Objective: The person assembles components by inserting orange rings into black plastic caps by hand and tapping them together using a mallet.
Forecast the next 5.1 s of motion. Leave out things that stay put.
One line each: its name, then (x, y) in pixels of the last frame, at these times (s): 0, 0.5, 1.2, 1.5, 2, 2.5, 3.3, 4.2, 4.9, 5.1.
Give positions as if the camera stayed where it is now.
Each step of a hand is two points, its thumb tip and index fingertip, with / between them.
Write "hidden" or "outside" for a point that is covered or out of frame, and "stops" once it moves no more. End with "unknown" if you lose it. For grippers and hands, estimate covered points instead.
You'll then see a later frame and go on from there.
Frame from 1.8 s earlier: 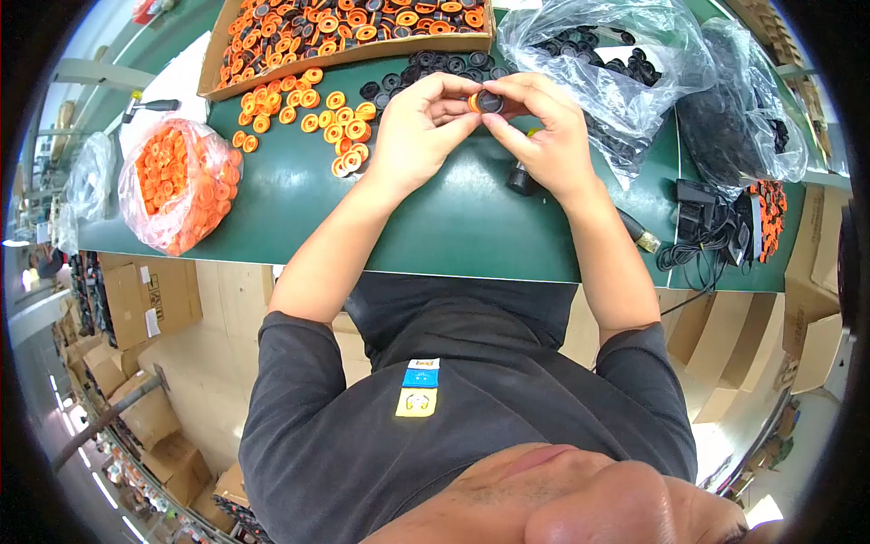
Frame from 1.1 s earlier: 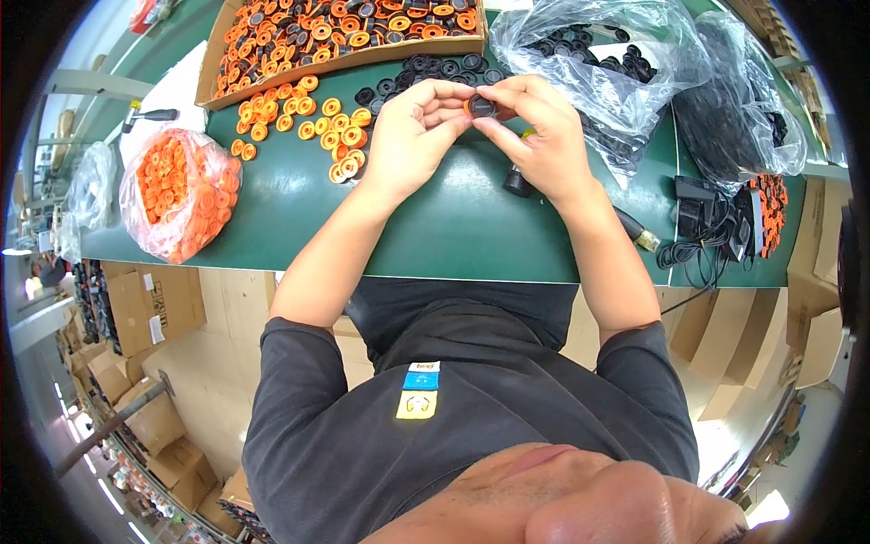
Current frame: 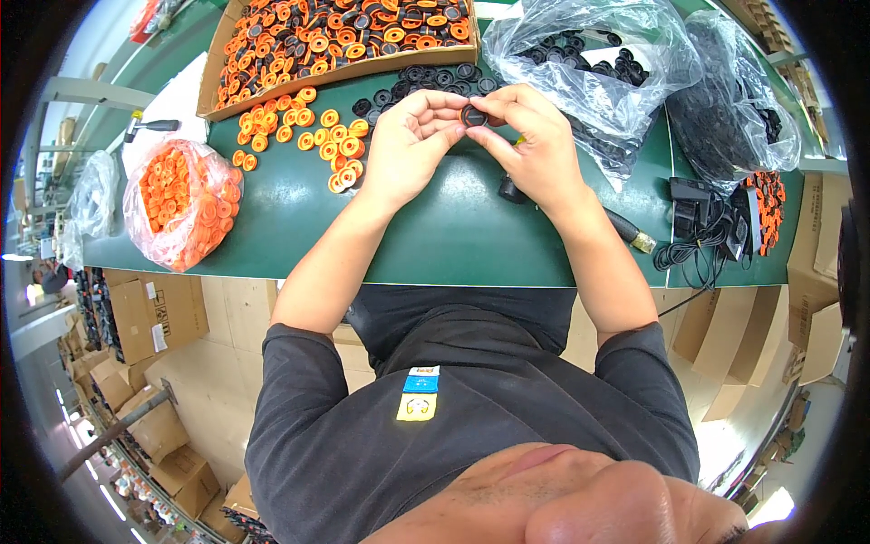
black and yellow mallet: (517, 189) (517, 189) (517, 189) (517, 189) (517, 189) (552, 189) (530, 196) (520, 202) (556, 181) (554, 173)
black plastic cap: (474, 116) (472, 121) (475, 114) (477, 113) (487, 143) (496, 170) (496, 170) hidden (492, 166) (487, 167)
orange plastic ring: (464, 116) (468, 112) (476, 106) (476, 108) (485, 144) (492, 176) (492, 176) hidden (490, 173) (484, 172)
left hand: (462, 125)/(463, 103) (462, 122)/(463, 101) (464, 121)/(469, 102) (465, 115)/(472, 102) (498, 172)/(494, 160) (469, 117)/(466, 112) (468, 110)/(464, 105) (465, 115)/(461, 108) (490, 179)/(492, 159) (482, 174)/(481, 158)
right hand: (473, 135)/(476, 103) (471, 136)/(475, 108) (474, 126)/(474, 108) (476, 125)/(475, 111) (544, 122)/(545, 111) (581, 207)/(586, 193) (560, 216)/(560, 205) (548, 215)/(548, 205) (573, 199)/(573, 187) (571, 184)/(579, 171)

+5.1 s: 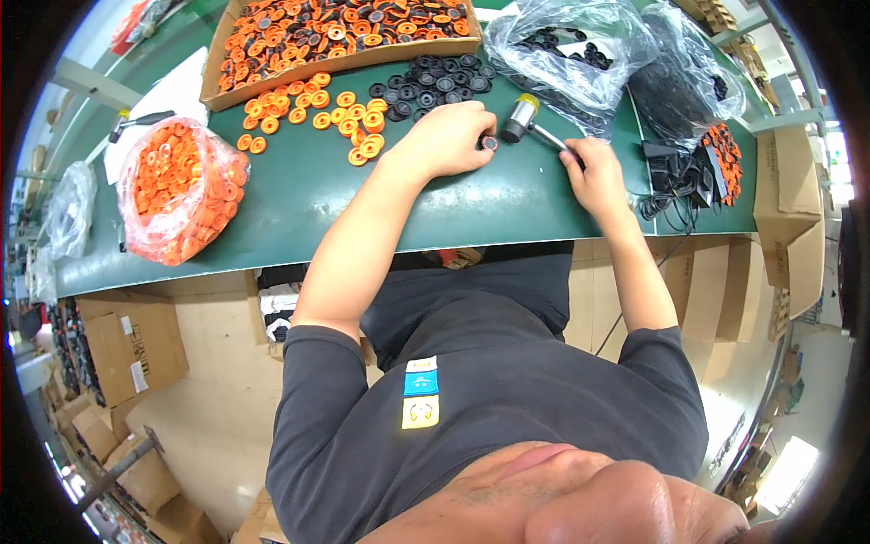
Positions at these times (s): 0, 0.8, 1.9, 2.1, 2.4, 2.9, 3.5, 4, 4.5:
black and yellow mallet: (551, 140) (585, 151) stops
black plastic cap: (489, 143) (357, 12) hidden hidden hidden hidden hidden hidden hidden
black plastic cap: hidden (438, 113) (469, 76) (486, 70) (487, 68) (488, 71) (486, 80) (485, 86) (483, 87)
orange plastic ring: hidden hidden (444, 56) (467, 65) (470, 72) (468, 74) (476, 81) stops
left hand: (486, 149)/(483, 136) (374, 18)/(345, 11) (441, 55)/(442, 44) (460, 63)/(463, 54) (467, 69)/(467, 55) (471, 86)/(466, 64) (477, 89)/(480, 67) (476, 96)/(477, 75) (474, 96)/(474, 73)
right hand: (561, 154)/(566, 142) (447, 120)/(444, 108) (461, 91)/(471, 67) (477, 81)/(481, 60) (481, 78)/(483, 57) (481, 85)/(483, 60) (488, 94)/(489, 69) (487, 99)/(490, 73) (486, 103)/(487, 75)

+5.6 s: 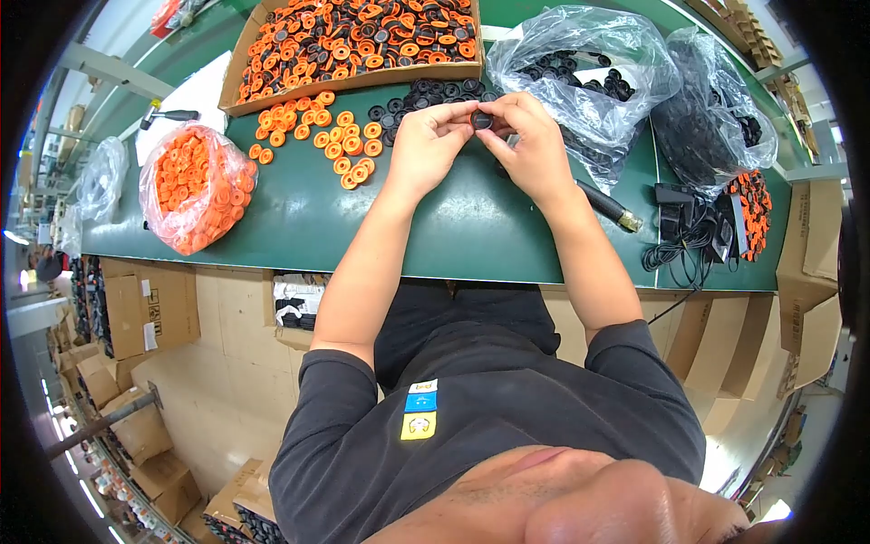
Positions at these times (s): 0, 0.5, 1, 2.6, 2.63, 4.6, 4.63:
black and yellow mallet: (586, 192) (586, 192) (586, 192) (586, 192) (548, 167) (525, 194) (526, 193)
left hand: (468, 128)/(474, 104) (470, 129)/(474, 105) (472, 119)/(477, 104) (488, 157)/(487, 148) (490, 158)/(488, 149) (480, 119)/(473, 117) (480, 119)/(474, 117)
right hand: (484, 132)/(484, 106) (482, 134)/(482, 108) (477, 133)/(477, 108) (544, 155)/(549, 142) (552, 166)/(558, 153) (553, 212)/(548, 191) (551, 213)/(546, 192)

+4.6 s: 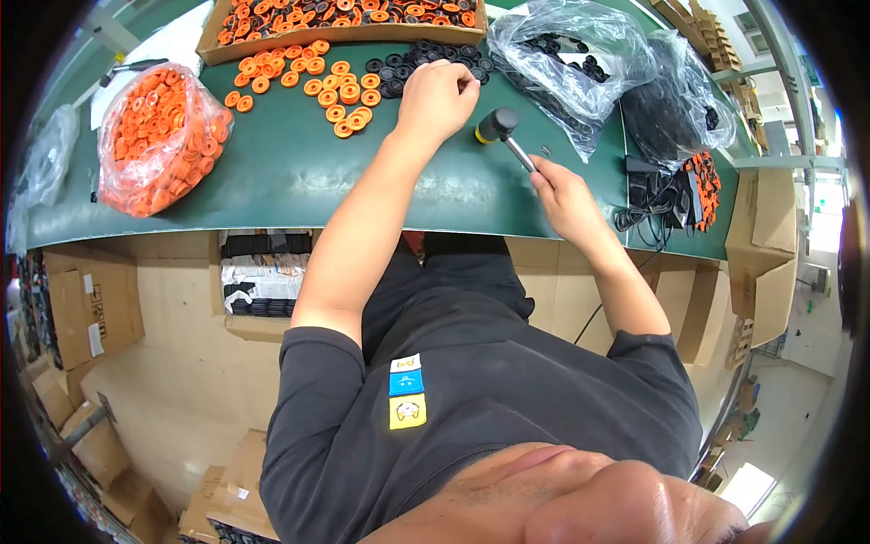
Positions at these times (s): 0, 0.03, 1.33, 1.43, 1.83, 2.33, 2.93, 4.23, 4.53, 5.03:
black and yellow mallet: (521, 154) (522, 153) (562, 145) (561, 150) (589, 159) stops
black plastic cap: hidden hidden (483, 126) (486, 116) (494, 97) (494, 103) (493, 104) hidden hidden hidden
orange plastic ring: hidden hidden (482, 131) (485, 120) (497, 98) (499, 104) (496, 103) hidden hidden hidden
left hand: (474, 85)/(465, 83) (475, 85)/(466, 83) (482, 134)/(486, 117) (483, 130)/(487, 115) (490, 103)/(494, 85) (486, 102)/(488, 94) (487, 93)/(494, 92) (434, 23)/(431, 11) (373, 57)/(355, 42) (395, 94)/(388, 82)
right hand: (542, 173)/(535, 155) (540, 174)/(533, 157) (565, 161)/(564, 146) (564, 161)/(563, 146) (495, 112)/(497, 86) (489, 118)/(496, 97) (493, 117)/(501, 94) (493, 113)/(491, 97) (492, 117)/(489, 105) (442, 138)/(431, 111)

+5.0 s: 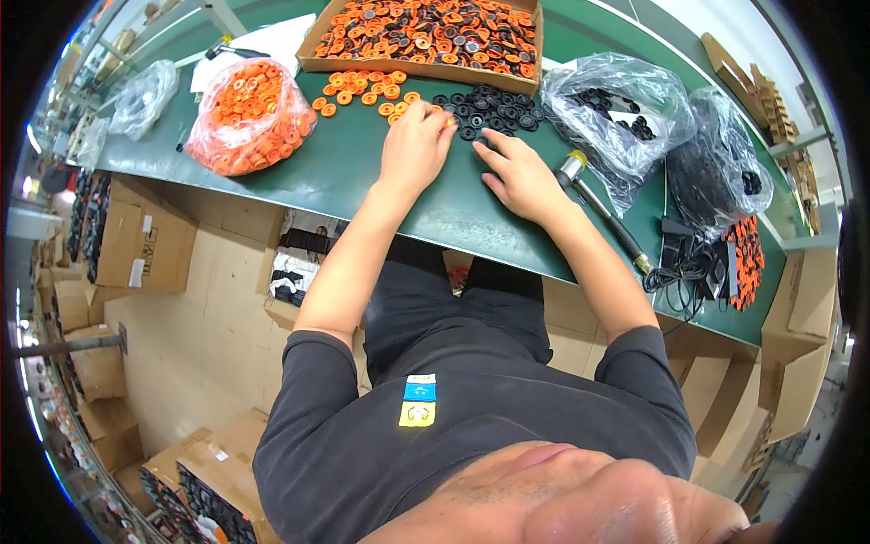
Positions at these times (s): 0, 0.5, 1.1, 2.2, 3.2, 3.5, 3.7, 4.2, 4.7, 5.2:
black plastic cap: (481, 143) (508, 138) (543, 132) (539, 136) (536, 139) (538, 135) (539, 133) (537, 136) stops
orange plastic ring: (450, 121) (516, 117) (529, 134) stops
left hand: (453, 128)/(448, 117) (522, 117)/(523, 109) (531, 139)/(539, 126) (525, 141)/(538, 128) (523, 134)/(531, 129) (523, 134)/(531, 124) (525, 141)/(531, 125) stops
right hand: (489, 174)/(482, 148) (497, 178)/(497, 165) (538, 146)/(542, 122) (533, 149)/(542, 127) (528, 149)/(540, 132) (532, 145)/(542, 128) (534, 144)/(543, 125) (533, 147)/(541, 127) stops

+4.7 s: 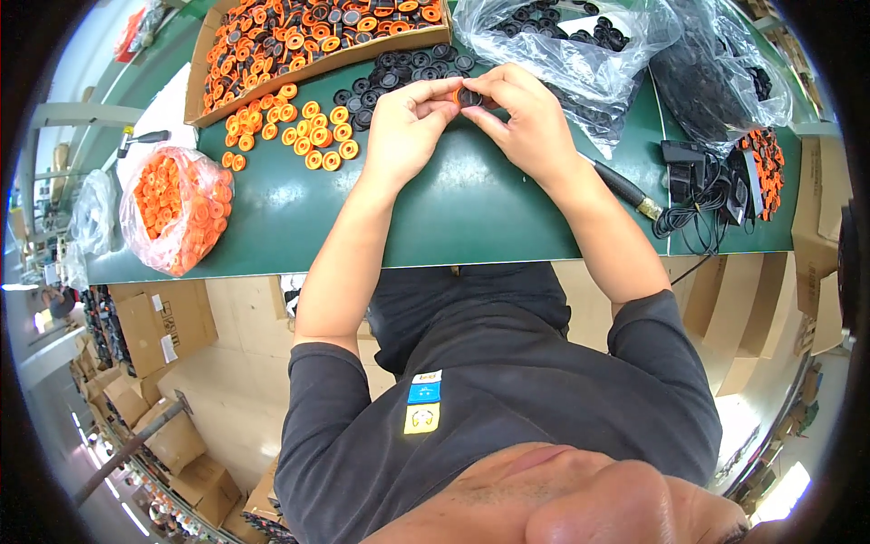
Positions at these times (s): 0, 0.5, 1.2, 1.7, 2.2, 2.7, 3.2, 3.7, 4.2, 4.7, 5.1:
black and yellow mallet: (601, 171) (601, 171) (601, 171) (601, 171) (601, 171) (601, 171) (601, 171) (557, 151) (530, 157) (530, 151) (530, 165)
black plastic cap: (469, 97) (469, 97) (467, 99) (465, 81) (471, 87) (467, 85) (486, 139) (495, 150) stops
orange plastic ring: (454, 97) (459, 98) (462, 84) (465, 74) (471, 82) (474, 86) (486, 146) (493, 157) stops
left hand: (453, 106)/(459, 81) (455, 108)/(461, 84) (455, 93)/(462, 81) (455, 90)/(456, 68) (461, 94)/(465, 78) (460, 84)/(464, 70) (485, 148)/(485, 125) (468, 125)/(476, 112) (469, 115)/(472, 104) stops
right hand: (469, 113)/(468, 85) (469, 113)/(467, 86) (467, 114)/(462, 85) (465, 97)/(464, 71) (471, 98)/(469, 84) (482, 83)/(468, 72) (540, 108)/(542, 96) (570, 155)/(575, 147) (549, 162)/(553, 158) (544, 161)/(545, 147) (543, 170)/(542, 152)

